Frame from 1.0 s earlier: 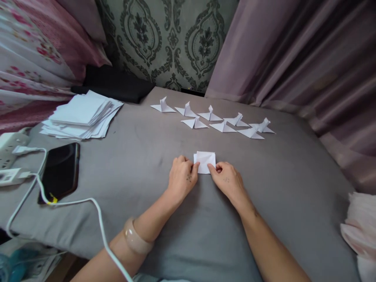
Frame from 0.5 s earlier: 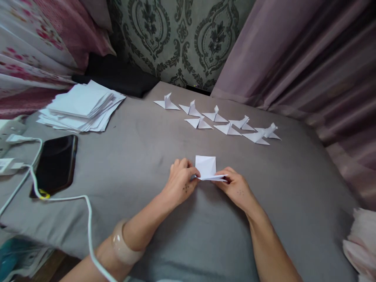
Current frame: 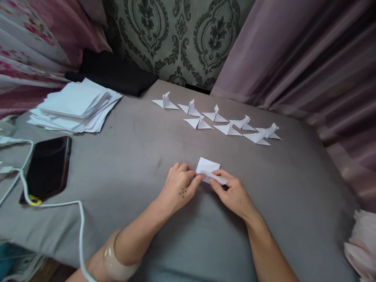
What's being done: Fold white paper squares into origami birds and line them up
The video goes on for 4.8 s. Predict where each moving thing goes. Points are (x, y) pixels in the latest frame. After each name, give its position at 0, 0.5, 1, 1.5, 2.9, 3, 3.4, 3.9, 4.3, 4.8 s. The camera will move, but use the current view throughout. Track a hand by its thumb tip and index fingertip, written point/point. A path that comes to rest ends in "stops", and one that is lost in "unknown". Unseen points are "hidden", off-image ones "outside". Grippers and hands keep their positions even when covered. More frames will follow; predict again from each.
left hand: (203, 176)/(198, 184) (202, 167)/(196, 179) (200, 171)/(195, 179) (200, 172)/(196, 180) (198, 177)/(203, 170) (199, 178)/(203, 170) (197, 178)/(204, 171) (193, 178)/(202, 166) (193, 177)/(202, 171) (204, 189)/(203, 176)
right hand: (210, 180)/(205, 180) (210, 169)/(211, 175) (209, 171)/(211, 180) (209, 172)/(210, 178) (211, 176)/(219, 186) (214, 177)/(222, 186) (210, 178)/(209, 174) (198, 180)/(207, 173) (207, 182)/(211, 175) (216, 188)/(216, 181)

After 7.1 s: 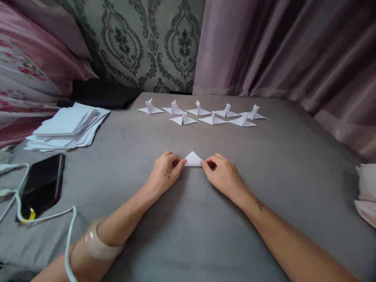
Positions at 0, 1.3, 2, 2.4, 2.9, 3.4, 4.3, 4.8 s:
left hand: (184, 160)/(182, 167) (185, 160)/(179, 165) (183, 163)/(194, 163) (181, 162)/(182, 157) (173, 165)/(181, 163) (171, 168)/(182, 166) (175, 164)/(185, 162) (187, 167)/(185, 166)
right hand: (203, 162)/(204, 167) (203, 161)/(207, 166) (208, 159)/(206, 154) (191, 162)/(195, 158) (182, 166)/(192, 159) (197, 168)/(195, 163) (203, 170)/(193, 170) (203, 164)/(199, 159)

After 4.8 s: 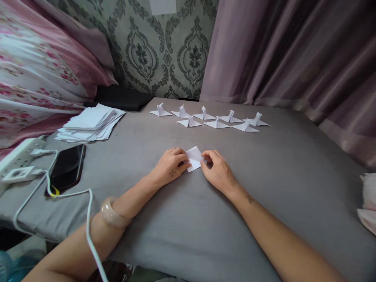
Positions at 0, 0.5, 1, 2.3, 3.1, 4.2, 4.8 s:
white folded paper square: (194, 158) (195, 158) (194, 158) (188, 154) (184, 156) (187, 154) (187, 147)
left hand: (190, 164)/(189, 163) (190, 165)/(189, 160) (189, 164)/(189, 157) (179, 146)/(179, 148) (176, 152)/(174, 150) (171, 177)/(182, 167) (182, 167)/(188, 162)
right hand: (205, 162)/(202, 157) (207, 161)/(204, 156) (203, 160)/(201, 155) (209, 148)/(211, 144) (194, 162)/(196, 168) (200, 172)/(197, 171) (200, 168)/(200, 165)

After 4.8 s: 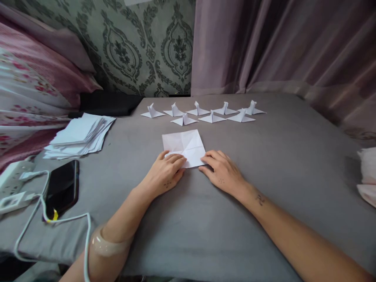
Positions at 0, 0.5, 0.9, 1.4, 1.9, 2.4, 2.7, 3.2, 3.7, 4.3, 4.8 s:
left hand: (182, 169)/(188, 163) (189, 167)/(192, 167) (192, 162)/(190, 167) (193, 160)/(190, 165) (192, 160)/(190, 166) (192, 160)/(190, 166) (192, 160)/(190, 166) (191, 162)/(190, 166) (187, 161)/(184, 164) (186, 164)/(183, 162) (179, 165)/(182, 163)
right hand: (201, 167)/(201, 164) (205, 165)/(202, 167) (208, 164)/(206, 166) (208, 163)/(207, 165) (210, 163)/(210, 166) (210, 163)/(210, 166) (210, 164)/(210, 166) (208, 161)/(203, 158) (205, 168)/(193, 166) (205, 170)/(192, 166) (205, 172)/(190, 165)

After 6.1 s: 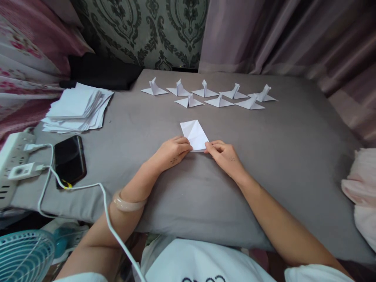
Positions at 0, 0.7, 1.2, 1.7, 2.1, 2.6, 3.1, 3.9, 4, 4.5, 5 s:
left hand: (190, 149)/(194, 152) (184, 152)/(199, 151) (183, 152)/(199, 152) (178, 150)/(192, 152) (178, 152)/(188, 157) (182, 153)/(194, 155) (184, 152)/(193, 153) (190, 154)/(196, 147) (189, 152)/(195, 150) (193, 146)/(190, 147) (196, 143)/(193, 145)
right hand: (205, 145)/(204, 155) (210, 150)/(212, 155) (217, 144)/(214, 143) (200, 150)/(199, 150) (193, 150)/(198, 147) (207, 153)/(204, 145) (200, 144)/(204, 137) (206, 148)/(201, 148) (205, 149)/(201, 148) (213, 150)/(210, 151) (214, 148)/(212, 150)

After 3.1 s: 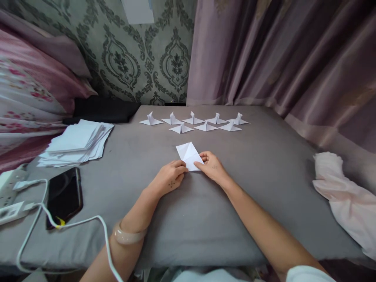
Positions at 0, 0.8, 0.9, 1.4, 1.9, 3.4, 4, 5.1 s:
left hand: (181, 171)/(190, 172) (187, 173)/(191, 166) (186, 171)/(191, 169) (189, 165)/(186, 167) (191, 162)/(188, 165) (178, 166)/(174, 171) (179, 160)/(185, 162) (191, 168)/(191, 169)
right hand: (194, 163)/(197, 157) (200, 167)/(196, 167) (199, 167)/(196, 167) (206, 167)/(204, 168) (206, 165)/(205, 168) (203, 169)/(192, 167) (202, 171)/(191, 167) (203, 162)/(202, 170)

